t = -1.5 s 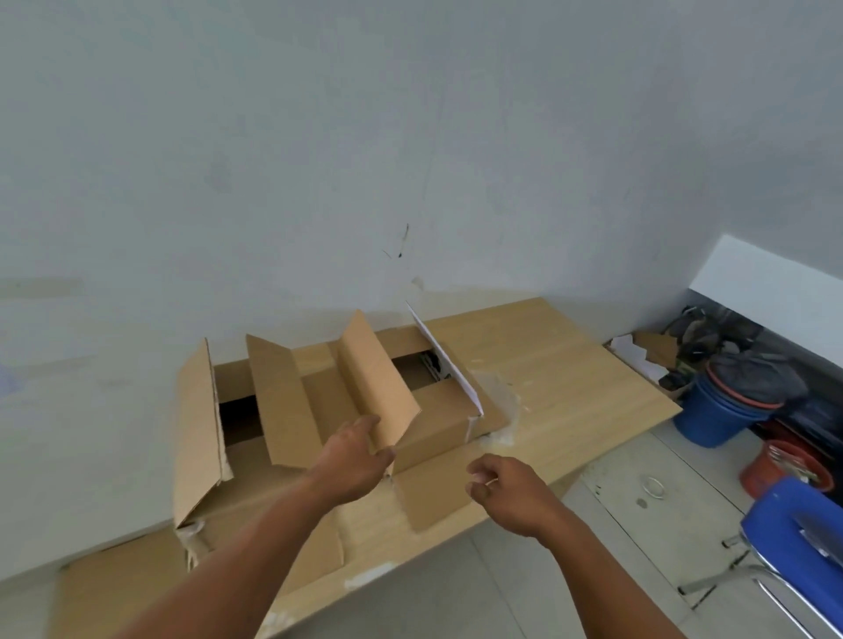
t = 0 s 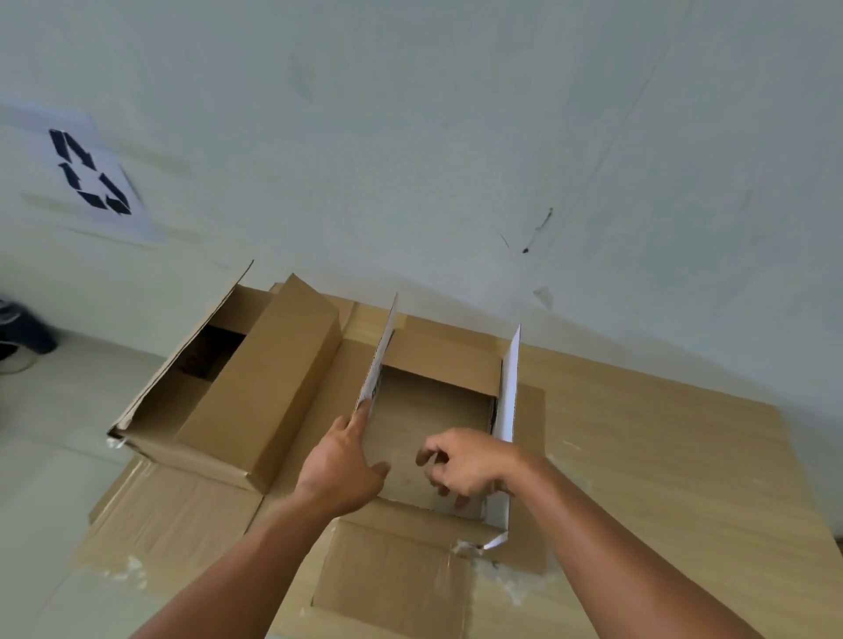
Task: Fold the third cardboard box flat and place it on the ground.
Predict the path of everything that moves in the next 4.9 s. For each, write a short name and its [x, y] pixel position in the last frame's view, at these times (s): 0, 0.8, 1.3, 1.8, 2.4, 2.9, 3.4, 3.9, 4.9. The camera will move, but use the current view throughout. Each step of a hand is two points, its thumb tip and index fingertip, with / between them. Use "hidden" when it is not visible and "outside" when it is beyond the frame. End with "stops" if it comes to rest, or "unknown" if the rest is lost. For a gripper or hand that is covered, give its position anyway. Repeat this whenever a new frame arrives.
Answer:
cardboard box with white printed interior: [432, 448] [436, 431] [442, 431] [488, 428] [504, 415] [562, 457] [526, 476] [511, 492] [505, 503]
left hand: [391, 458]/[363, 393] [370, 441]/[360, 371] [366, 458]/[368, 381] [516, 409]/[488, 344] [492, 377]/[517, 355] [516, 388]/[528, 363] [472, 439]/[479, 421] [466, 484]/[441, 427] [498, 511]/[485, 468]
right hand: [435, 468]/[420, 457] [486, 365]/[489, 320] [518, 443]/[509, 445] [550, 350]/[537, 357] [618, 410]/[599, 411] [704, 462]/[640, 445] [609, 503]/[590, 483] [581, 485]/[604, 462] [537, 519]/[551, 501]

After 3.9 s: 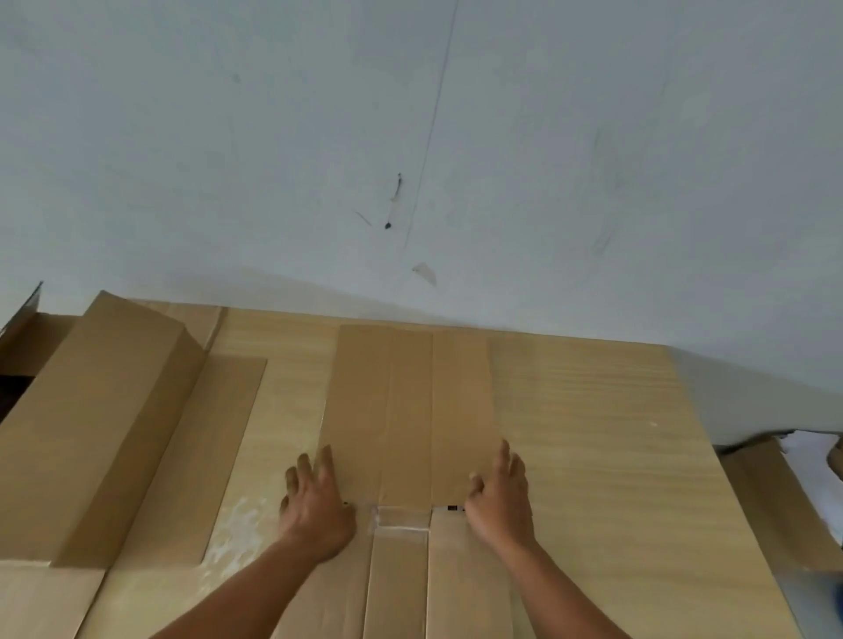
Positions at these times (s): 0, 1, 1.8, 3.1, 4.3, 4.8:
cardboard box with white printed interior: [404, 498] [405, 508] [405, 505] outside outside [8, 531]
left hand: [354, 501]/[321, 442] [395, 520]/[381, 474] [328, 524]/[307, 498] outside outside outside
right hand: [479, 473]/[502, 441] [438, 518]/[457, 491] [464, 524]/[505, 493] [173, 585]/[204, 543] outside [56, 521]/[57, 535]

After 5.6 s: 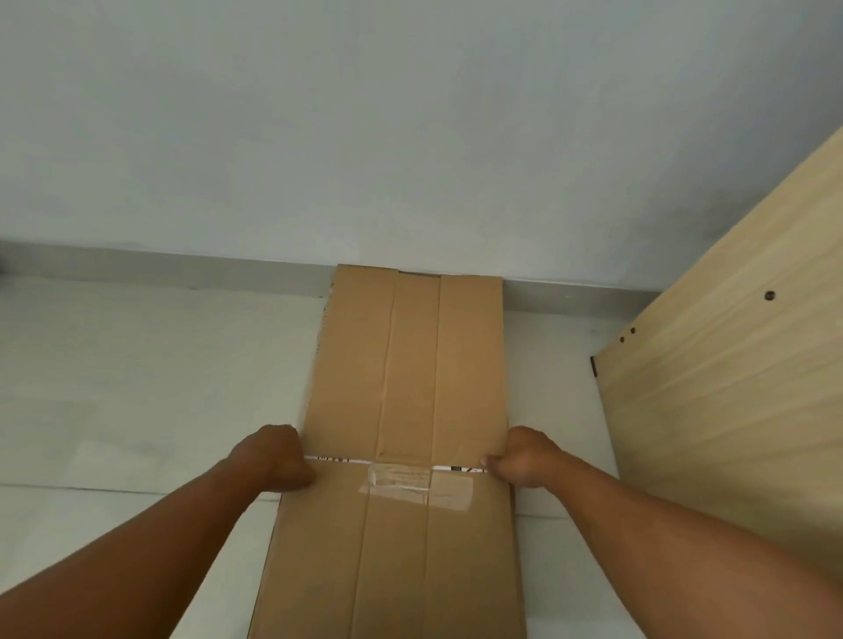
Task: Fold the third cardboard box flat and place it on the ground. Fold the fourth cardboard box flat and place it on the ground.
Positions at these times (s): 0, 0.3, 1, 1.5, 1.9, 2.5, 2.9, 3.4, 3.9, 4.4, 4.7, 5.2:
left hand: [303, 472]/[293, 453] [346, 474]/[301, 399] [376, 469]/[361, 388] [398, 469]/[390, 399] [401, 455]/[372, 386] unknown
right hand: [479, 459]/[502, 447] [473, 453]/[509, 391] [436, 459]/[449, 375] [426, 488]/[435, 392] [419, 552]/[423, 487] unknown

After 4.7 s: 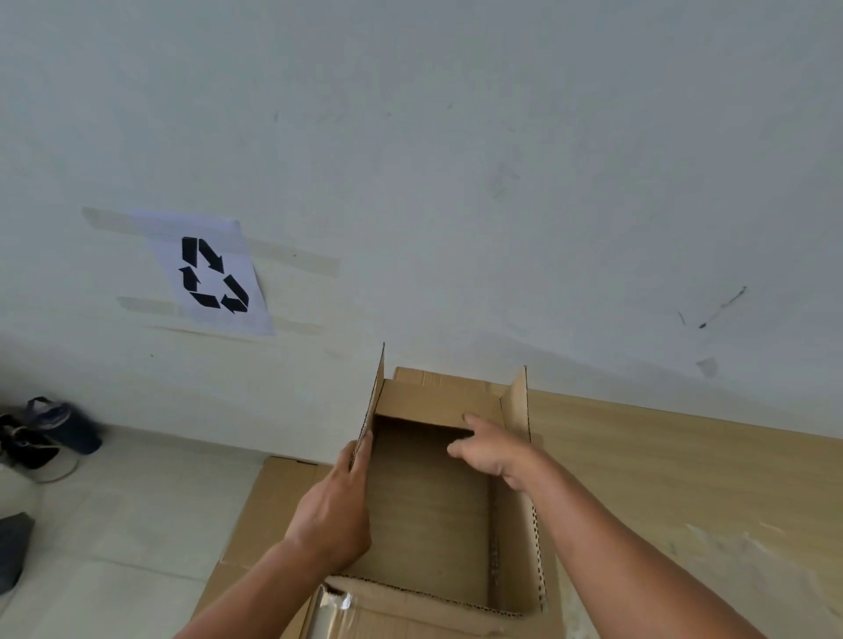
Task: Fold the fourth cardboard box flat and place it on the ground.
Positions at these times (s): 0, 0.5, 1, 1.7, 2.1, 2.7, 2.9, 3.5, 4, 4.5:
plain brown cardboard box: [435, 501] [437, 496] [439, 501] [436, 469] [438, 464] [459, 491] [450, 496] [452, 539] stops
left hand: [356, 511]/[363, 420] [340, 510]/[365, 422] [385, 481]/[379, 400] [428, 453]/[431, 441] [399, 387]/[408, 402] [411, 430]/[426, 427] [407, 431]/[421, 430] [367, 506]/[381, 489] [400, 527]/[385, 472] [437, 561]/[443, 512]
right hand: [453, 448]/[465, 408] [500, 430]/[524, 370] [533, 443]/[546, 459] [459, 402]/[446, 392] [554, 454]/[540, 462] [601, 470]/[534, 478] [596, 475]/[528, 484] [550, 512]/[544, 526] [516, 549]/[530, 507] [443, 569]/[451, 523]

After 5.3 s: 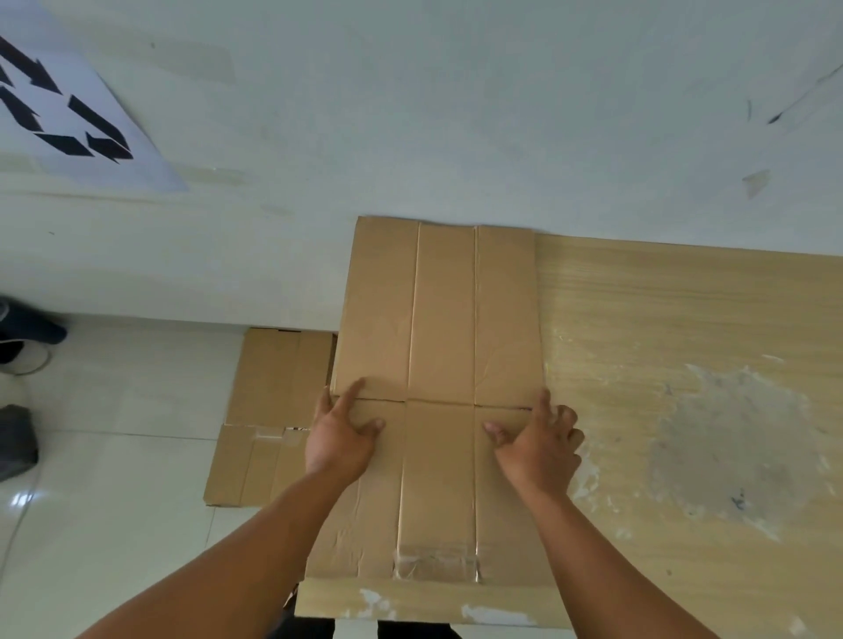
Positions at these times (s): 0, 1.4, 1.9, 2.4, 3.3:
plain brown cardboard box: [440, 403] [156, 411] [224, 424] [261, 421] [266, 417]
left hand: [380, 417]/[361, 375] [62, 420]/[87, 391] [157, 435]/[174, 411] [208, 432]/[219, 416] [246, 432]/[238, 391]
right hand: [488, 419]/[545, 388] [235, 401]/[239, 414] [276, 424]/[278, 427] [303, 424]/[304, 425] [293, 417]/[305, 391]

